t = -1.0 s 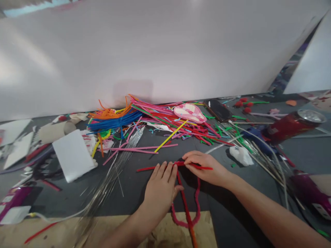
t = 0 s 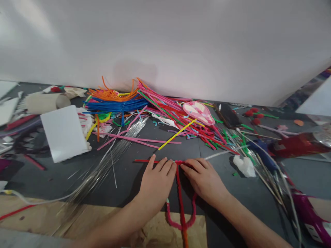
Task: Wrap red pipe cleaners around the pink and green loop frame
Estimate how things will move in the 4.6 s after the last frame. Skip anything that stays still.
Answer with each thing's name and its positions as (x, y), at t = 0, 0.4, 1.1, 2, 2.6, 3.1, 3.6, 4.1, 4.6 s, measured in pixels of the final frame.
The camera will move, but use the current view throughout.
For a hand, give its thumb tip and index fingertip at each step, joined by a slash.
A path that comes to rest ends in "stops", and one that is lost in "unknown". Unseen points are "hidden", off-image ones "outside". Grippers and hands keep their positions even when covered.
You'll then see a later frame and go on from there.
pink and green pipe cleaner loop frame with red stem: (180, 197) (180, 195) (180, 197) (182, 202) (181, 204) (180, 203) (181, 204) stops
red pipe cleaner: (175, 163) (174, 163) (176, 162) (180, 165) (178, 165) (178, 165) (179, 165) (183, 168) (182, 167)
left hand: (173, 172)/(177, 165) (170, 162)/(172, 162) (173, 163)/(174, 163) (178, 165)/(177, 164) (180, 167)/(180, 170) (183, 168)/(182, 166) (183, 168)/(182, 168) (184, 169)/(183, 171) (188, 172)/(188, 169)
right hand: (188, 172)/(180, 166) (188, 172)/(180, 166) (187, 171)/(180, 165) (200, 163)/(194, 158) (198, 169)/(190, 168) (198, 171)/(190, 171) (199, 171)/(192, 171) (201, 170)/(194, 170) (220, 156)/(206, 159)

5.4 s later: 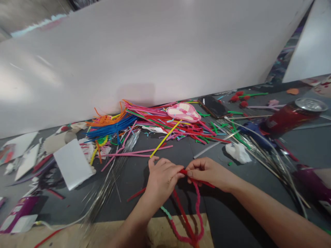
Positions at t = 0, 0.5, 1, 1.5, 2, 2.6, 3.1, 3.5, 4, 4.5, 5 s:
pink and green pipe cleaner loop frame with red stem: (180, 207) (181, 207) (181, 210) (180, 210) (178, 210) (176, 210) (175, 210) (176, 210) (181, 211) (188, 209) (192, 209)
red pipe cleaner: (181, 172) (173, 171) (176, 175) (179, 172) (183, 177) (180, 175) (180, 176) (177, 174) stops
left hand: (181, 173)/(184, 168) (174, 175)/(176, 172) (177, 176)/(175, 182) (180, 174)/(183, 175) (180, 173)/(181, 178) (178, 173)/(180, 178) (178, 172)/(179, 177) (174, 173)/(177, 175) (180, 178)/(183, 179) (179, 177)/(182, 174) (179, 186)/(180, 174)
right hand: (186, 173)/(188, 179) (187, 172)/(189, 177) (187, 176)/(187, 180) (186, 176)/(186, 181) (187, 179)/(184, 183) (188, 177)/(185, 182) (187, 185)/(188, 185) (190, 185)/(189, 184) (186, 174)/(187, 182) (191, 170)/(186, 167) (194, 169)/(190, 167)

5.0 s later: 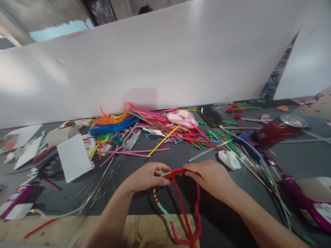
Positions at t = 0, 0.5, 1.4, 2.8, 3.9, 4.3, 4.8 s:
pink and green pipe cleaner loop frame with red stem: (183, 207) (187, 209) (188, 203) (174, 210) (173, 205) (176, 205) (174, 198)
red pipe cleaner: (173, 173) (177, 175) (173, 172) (166, 176) (163, 176) (164, 176) (163, 170)
left hand: (172, 184)/(175, 174) (176, 178)/(177, 181) (164, 179)/(168, 175) (163, 181)/(162, 183) (157, 181)/(161, 184) (156, 182)/(159, 184) (153, 175)/(157, 178)
right hand: (188, 170)/(185, 168) (184, 172)/(180, 167) (186, 168)/(181, 167) (172, 176)/(165, 166) (168, 175)/(162, 176) (167, 175)/(164, 176) (167, 168)/(164, 168)

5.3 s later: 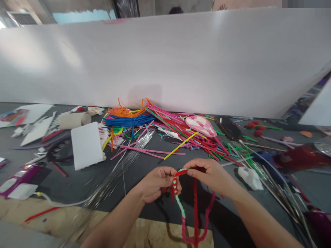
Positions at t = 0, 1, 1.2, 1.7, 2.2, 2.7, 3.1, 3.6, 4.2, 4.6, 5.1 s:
pink and green pipe cleaner loop frame with red stem: (196, 206) (197, 202) (197, 202) (195, 201) (198, 199) (198, 198) (198, 198) (198, 198) (200, 196) stops
red pipe cleaner: (183, 172) (183, 168) (183, 168) (183, 167) (184, 165) (186, 163) stops
left hand: (176, 178)/(177, 179) (178, 177)/(179, 175) (180, 177)/(181, 175) (180, 176)/(177, 172) (179, 179)/(175, 171) (177, 173)/(178, 171) (173, 174)/(176, 177) (174, 173)/(172, 177) (180, 173)/(176, 171) (180, 174)/(180, 171) (183, 177)/(182, 181)
right hand: (189, 171)/(184, 171) (190, 166)/(183, 165) (190, 166)/(183, 165) (191, 165)/(183, 164) (192, 164)/(185, 163) (193, 162)/(186, 162) (192, 162)/(186, 161) (192, 162)/(185, 162) (193, 160)/(187, 159) stops

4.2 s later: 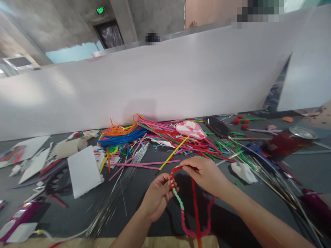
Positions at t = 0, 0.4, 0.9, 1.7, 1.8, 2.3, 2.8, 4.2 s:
red pipe cleaner: (179, 168) (179, 167) (178, 169) (179, 169) (179, 169) (179, 169) (178, 169) (186, 170)
left hand: (174, 182)/(171, 180) (175, 182)/(176, 180) (177, 185)/(178, 189) (178, 192)/(178, 190) (178, 191)/(178, 191) (178, 192)/(178, 191) (180, 188)/(177, 190) (181, 188)/(177, 191)
right hand: (185, 166)/(179, 166) (185, 165)/(180, 165) (185, 166)/(179, 167) (185, 166)/(179, 166) (185, 167)/(179, 167) (185, 167)/(179, 167) (184, 167)/(178, 165) (181, 197)/(179, 201)

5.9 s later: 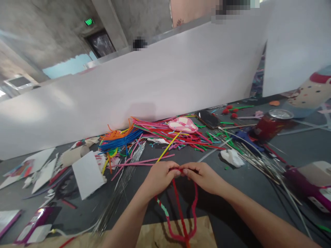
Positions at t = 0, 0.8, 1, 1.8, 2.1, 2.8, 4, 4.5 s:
pink and green pipe cleaner loop frame with red stem: (178, 204) (171, 204) (171, 204) (169, 204) (168, 205) (168, 205) (168, 199) (168, 199)
red pipe cleaner: (180, 169) (179, 174) (180, 175) (178, 175) (178, 177) (175, 175) (178, 175) (178, 176)
left hand: (180, 172)/(185, 172) (174, 171)/(176, 175) (176, 172)/(177, 176) (175, 171)/(179, 177) (174, 174)/(180, 176) (170, 169)/(174, 174) (175, 171)/(176, 177) (175, 171)/(175, 178)
right hand: (184, 170)/(177, 171) (185, 177)/(179, 177) (185, 177)/(181, 180) (179, 179)/(179, 179) (178, 179)/(179, 178) (181, 179)/(182, 183) (183, 178)/(179, 181) (184, 180)/(180, 182)

